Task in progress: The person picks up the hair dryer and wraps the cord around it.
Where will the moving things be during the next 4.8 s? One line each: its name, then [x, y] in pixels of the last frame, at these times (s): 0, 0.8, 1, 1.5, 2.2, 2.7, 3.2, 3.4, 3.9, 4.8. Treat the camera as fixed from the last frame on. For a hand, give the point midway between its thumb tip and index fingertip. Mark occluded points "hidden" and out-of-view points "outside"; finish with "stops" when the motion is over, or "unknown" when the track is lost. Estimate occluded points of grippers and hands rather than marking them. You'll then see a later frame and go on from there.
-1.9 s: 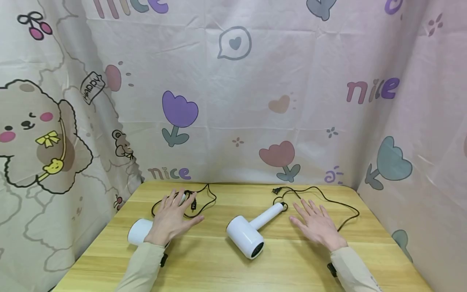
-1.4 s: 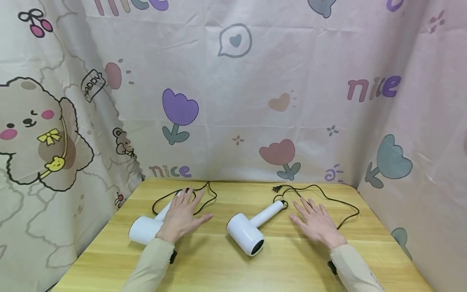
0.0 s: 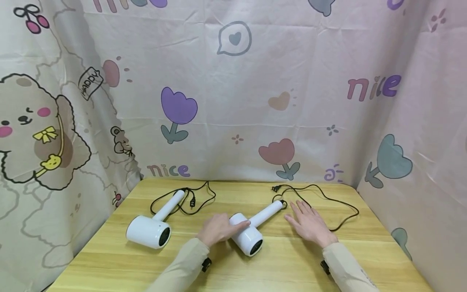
white hair dryer with black cord: [248, 228] [249, 228] [246, 224] [233, 215] [221, 202] stops
left hand: [234, 231] [237, 224] [236, 220] [222, 208] [208, 193] [208, 192] [213, 193] stops
right hand: [285, 210] [282, 211] [283, 211] [281, 210] [273, 195] [275, 190] [271, 197] [268, 201] [268, 200] [266, 211]

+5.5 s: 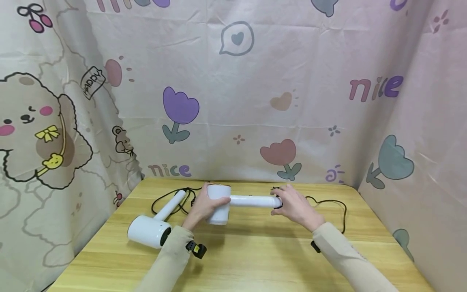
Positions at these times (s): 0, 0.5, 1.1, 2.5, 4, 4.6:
white hair dryer with black cord: [228, 202] [228, 199] [226, 196] [226, 197] [221, 198] [219, 195]
left hand: [217, 194] [216, 192] [211, 189] [213, 191] [210, 192] [204, 188]
right hand: [267, 207] [268, 201] [273, 182] [270, 188] [266, 195] [263, 187]

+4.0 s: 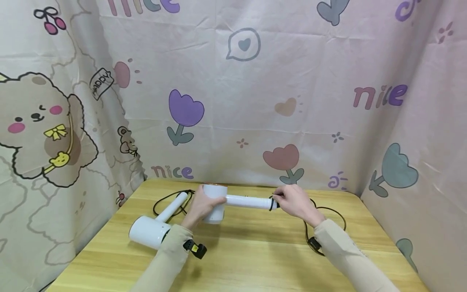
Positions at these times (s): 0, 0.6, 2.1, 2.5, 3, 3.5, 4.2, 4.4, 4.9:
left hand: [212, 195] [207, 190] [218, 195] [222, 194] [219, 190] [214, 188] [212, 186] [213, 187] [221, 192]
right hand: [269, 199] [265, 190] [279, 194] [275, 189] [272, 187] [269, 190] [277, 206] [278, 207] [284, 202]

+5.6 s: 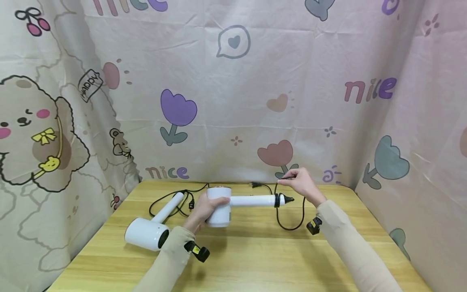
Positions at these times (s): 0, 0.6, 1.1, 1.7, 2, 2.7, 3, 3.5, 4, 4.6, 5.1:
white hair dryer with black cord: [229, 203] [224, 200] [221, 194] [218, 191] [220, 190] [218, 188] [224, 194] [229, 206] [222, 205] [222, 203] [220, 192]
left hand: [219, 196] [212, 194] [208, 187] [204, 184] [206, 185] [205, 184] [213, 189] [222, 201] [214, 200] [213, 196] [208, 186]
right hand: [276, 182] [265, 183] [262, 185] [273, 191] [275, 198] [272, 207] [280, 202] [279, 186] [273, 173] [270, 170] [268, 176]

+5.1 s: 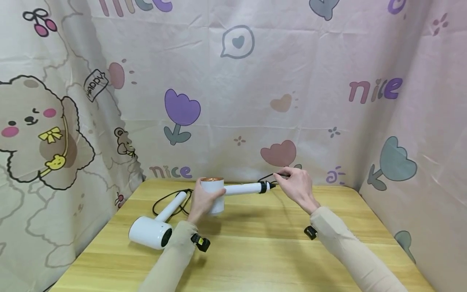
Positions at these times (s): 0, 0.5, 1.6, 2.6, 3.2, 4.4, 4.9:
white hair dryer with black cord: [223, 192] [221, 188] [223, 186] [229, 201] [226, 204] [214, 190] [216, 189]
left hand: [210, 185] [207, 181] [210, 184] [220, 196] [217, 197] [201, 181] [202, 184]
right hand: [271, 176] [264, 191] [275, 198] [285, 175] [273, 175] [262, 202] [264, 197]

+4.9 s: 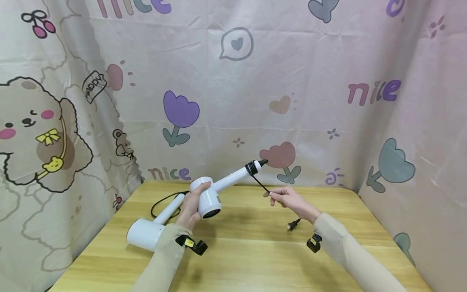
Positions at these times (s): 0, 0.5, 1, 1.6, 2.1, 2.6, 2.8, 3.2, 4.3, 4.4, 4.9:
white hair dryer with black cord: [215, 191] [217, 191] [219, 194] [227, 204] [224, 206] [223, 206] [221, 201] [220, 197] [215, 188] [215, 187] [220, 189]
left hand: [201, 186] [204, 185] [208, 188] [218, 200] [216, 199] [214, 198] [211, 194] [207, 189] [200, 180] [199, 181] [207, 184]
right hand: [263, 199] [263, 207] [272, 196] [277, 178] [273, 173] [266, 176] [266, 177] [266, 182] [267, 197] stops

